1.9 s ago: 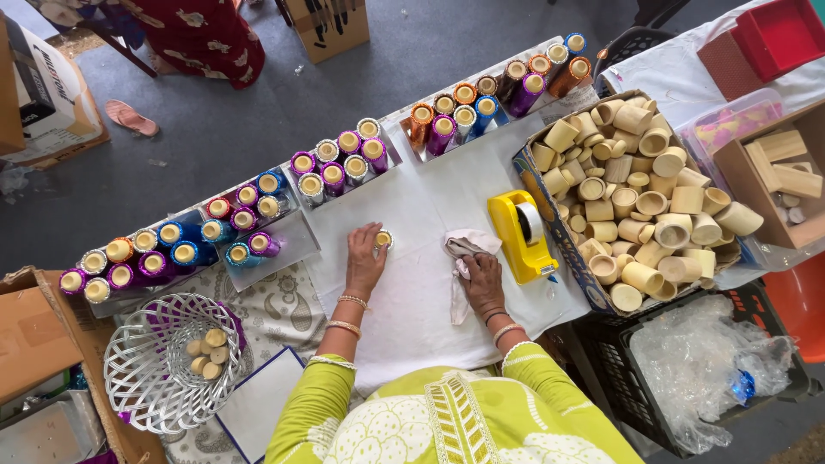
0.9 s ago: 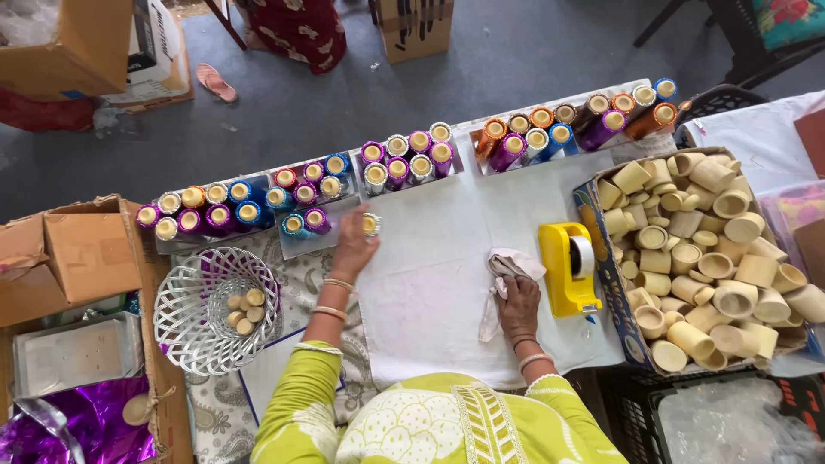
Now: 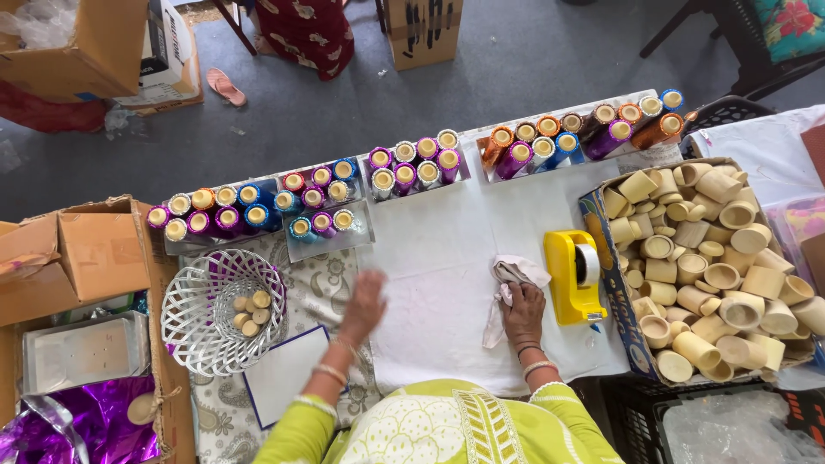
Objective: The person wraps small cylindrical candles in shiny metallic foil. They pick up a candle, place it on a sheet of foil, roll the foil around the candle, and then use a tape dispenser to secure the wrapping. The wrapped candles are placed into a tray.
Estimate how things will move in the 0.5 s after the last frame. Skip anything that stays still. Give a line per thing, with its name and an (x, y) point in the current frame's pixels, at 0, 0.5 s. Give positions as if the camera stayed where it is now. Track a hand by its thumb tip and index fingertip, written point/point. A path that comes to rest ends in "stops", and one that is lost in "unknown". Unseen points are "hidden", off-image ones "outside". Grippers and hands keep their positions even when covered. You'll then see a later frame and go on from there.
left hand: (385, 297)/(384, 274) (404, 335)/(401, 309)

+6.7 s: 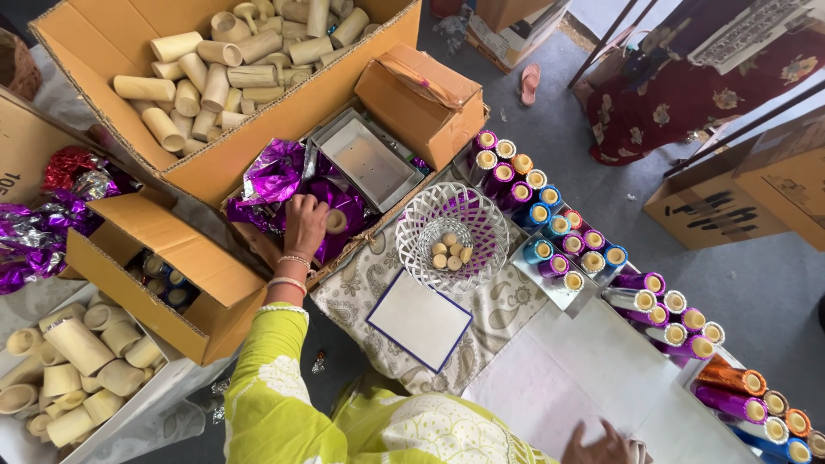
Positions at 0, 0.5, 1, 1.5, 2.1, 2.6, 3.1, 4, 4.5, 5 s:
purple and silver foil sheet: hidden hidden (332, 208) (332, 197) (343, 200) (355, 214) (381, 246) (511, 344) (550, 405) (560, 395)
left hand: (329, 211)/(325, 209) (336, 222)/(333, 218) (336, 229)/(332, 217) (333, 232)/(332, 217) (336, 229)/(331, 212) (339, 230)/(334, 215) (335, 222)/(327, 213) (506, 336)/(512, 301) (564, 374)/(567, 370) (577, 357)/(581, 350)

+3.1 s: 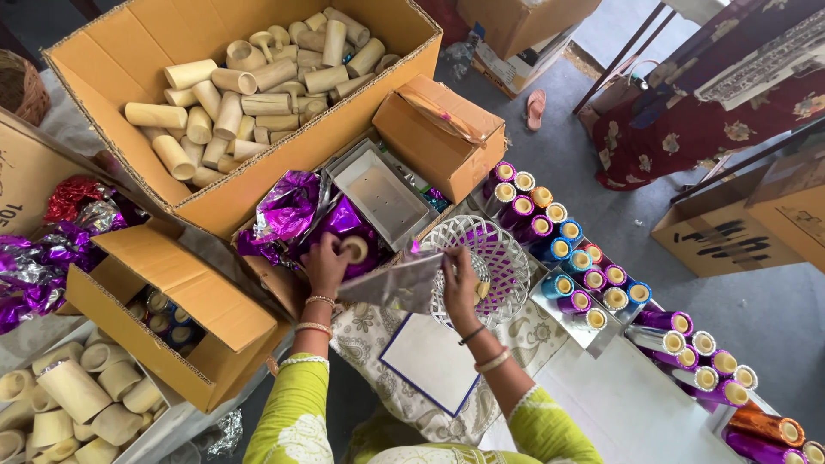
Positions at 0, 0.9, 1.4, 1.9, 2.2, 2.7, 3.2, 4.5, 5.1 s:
pale pink cloth: outside outside outside outside outside outside outside (626, 422) (608, 434)
purple and silver foil sheet: (397, 280) (539, 386) (584, 454) (593, 443) (619, 416) (605, 439) (615, 461) (576, 455) (583, 431)
left hand: (349, 253)/(341, 244) (530, 379)/(537, 343) (585, 416)/(589, 410) (597, 396)/(601, 388) (604, 368)/(601, 362) (573, 363)/(564, 354) (607, 411)/(599, 439) (555, 413)/(586, 389) (497, 357)/(509, 344)
right hand: (443, 258)/(443, 256) (556, 367)/(553, 367) (602, 463)/(599, 450) (634, 457)/(632, 448) (672, 444)/(671, 437) outside outside outside/(641, 456) (594, 461)/(597, 441)

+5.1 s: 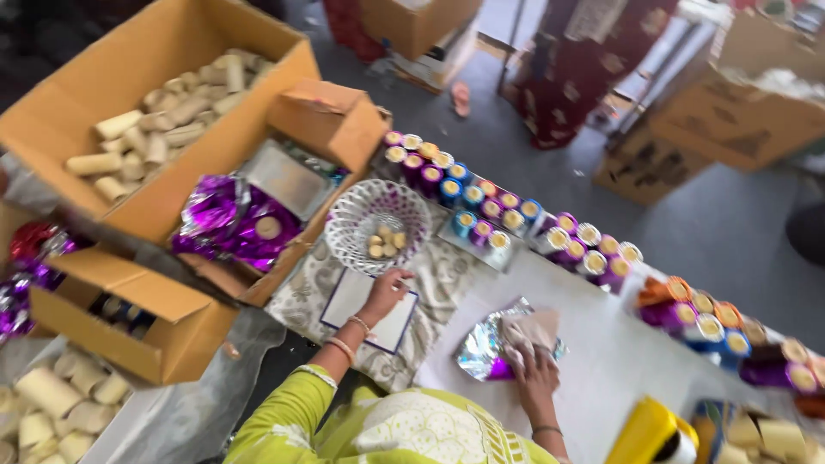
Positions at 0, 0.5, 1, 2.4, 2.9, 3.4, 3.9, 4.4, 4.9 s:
pale pink cloth: (531, 335) (537, 337) (543, 338) (538, 332) (535, 330) (540, 323) stops
bare cream cylindrical candle: hidden hidden hidden hidden hidden hidden (458, 305) (487, 313) (482, 312)
left hand: (408, 288)/(415, 274) (200, 165)/(202, 161) (244, 94)/(243, 86) unknown

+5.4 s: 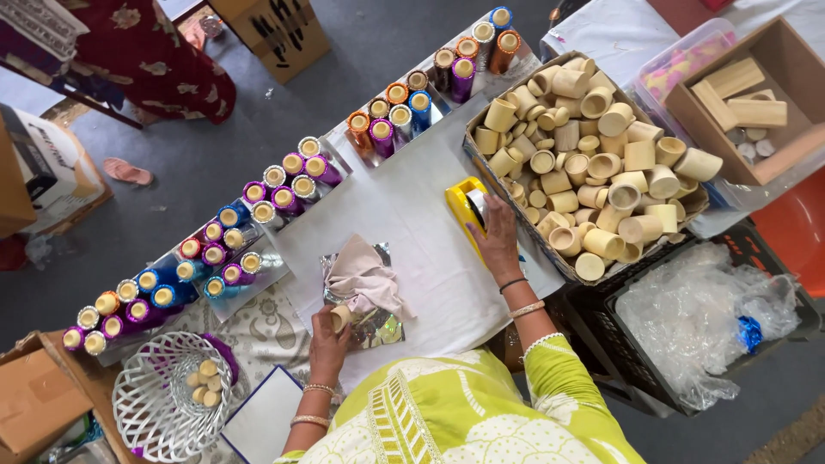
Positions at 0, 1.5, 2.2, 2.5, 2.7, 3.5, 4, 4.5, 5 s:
pale pink cloth: (363, 277) (363, 277) (356, 272) (361, 267) (335, 282) (329, 280) (335, 284) (339, 275) (426, 196)
bare cream cylindrical candle: (339, 318) (345, 318) (339, 316) (340, 305) (346, 298) hidden hidden hidden (351, 294)
left hand: (349, 325)/(334, 307) (355, 324)/(338, 306) (348, 324)/(326, 307) (345, 311)/(326, 299) (357, 303)/(339, 291) (361, 300)/(347, 285) (363, 300)/(349, 286) (356, 297)/(335, 283) (352, 300)/(339, 289)
right hand: (471, 224)/(487, 194) (560, 237)/(577, 225) (389, 298)/(378, 278) (381, 286)/(373, 273) (352, 298)/(349, 284) (353, 311)/(341, 298) (348, 306)/(333, 293) (353, 289)/(349, 273) (433, 223)/(430, 205)

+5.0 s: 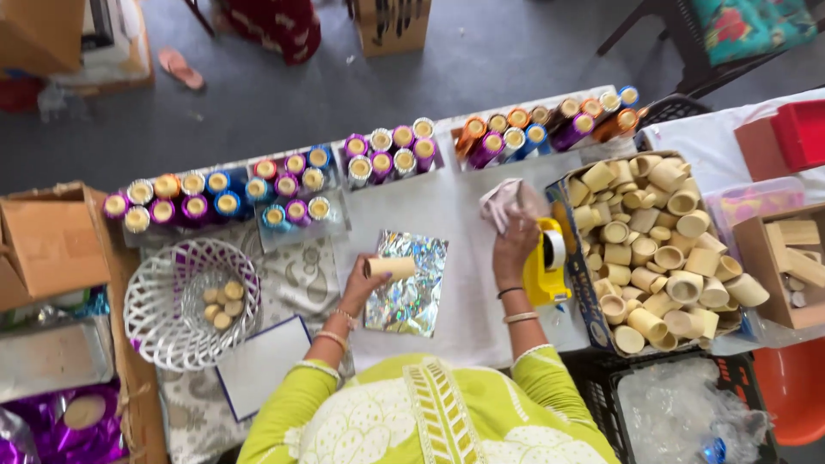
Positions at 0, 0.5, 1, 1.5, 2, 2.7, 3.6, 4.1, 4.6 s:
pale pink cloth: (507, 204) (505, 228) stops
purple and silver foil sheet: (407, 285) (407, 285) (407, 285) (407, 285) (407, 285) (407, 285) (391, 267) (390, 257) (392, 249)
left hand: (389, 274)/(379, 259) (392, 278)/(381, 262) (393, 276)/(381, 257) (395, 280)/(384, 256) (390, 277)/(379, 257) (391, 272)/(384, 254) (375, 303)/(377, 299) (374, 295)/(381, 278) (383, 288)/(381, 284)
right hand: (500, 230)/(506, 213) (429, 281)/(424, 258) (421, 255)/(413, 236) (420, 316)/(418, 298) (429, 311)/(415, 299) (407, 283)/(402, 258) (407, 271)/(400, 255) (400, 275)/(402, 259) (409, 277)/(405, 255)

